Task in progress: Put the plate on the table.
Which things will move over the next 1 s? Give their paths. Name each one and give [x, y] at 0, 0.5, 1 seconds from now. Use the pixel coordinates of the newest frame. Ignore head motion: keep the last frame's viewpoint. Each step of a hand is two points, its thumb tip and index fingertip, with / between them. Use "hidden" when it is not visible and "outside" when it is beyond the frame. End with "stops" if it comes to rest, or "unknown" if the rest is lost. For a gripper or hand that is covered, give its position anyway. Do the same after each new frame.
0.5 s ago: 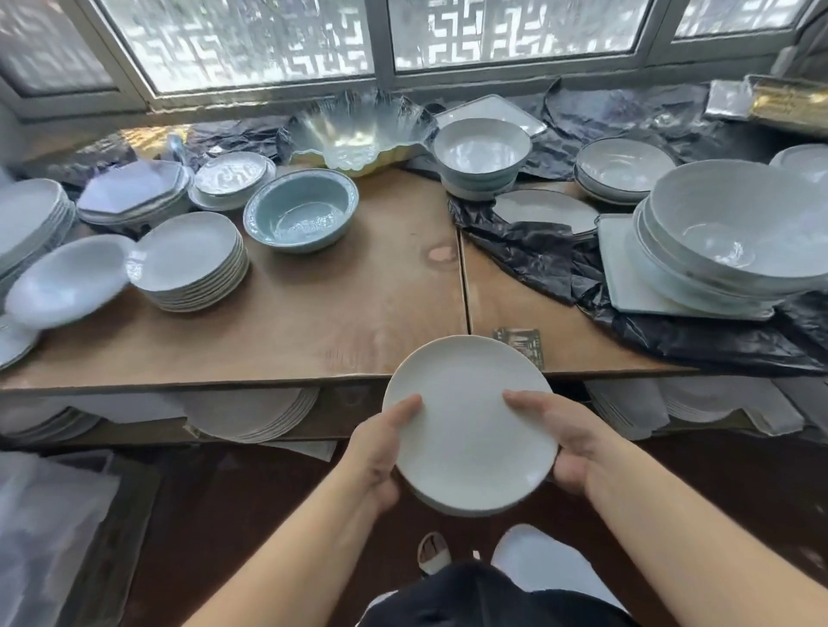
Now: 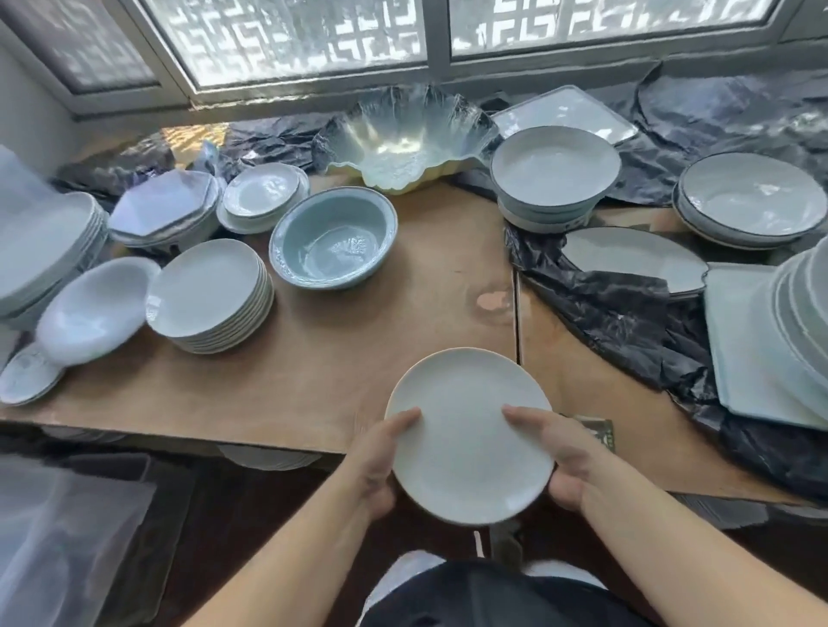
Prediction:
stack of round white plates: [470, 436] [431, 366] [433, 339]
left hand: [419, 413]/[427, 421] [394, 346]/[394, 359] [402, 321]/[402, 332]
right hand: [501, 410]/[491, 416] [455, 347]/[455, 354] [456, 325]/[457, 332]

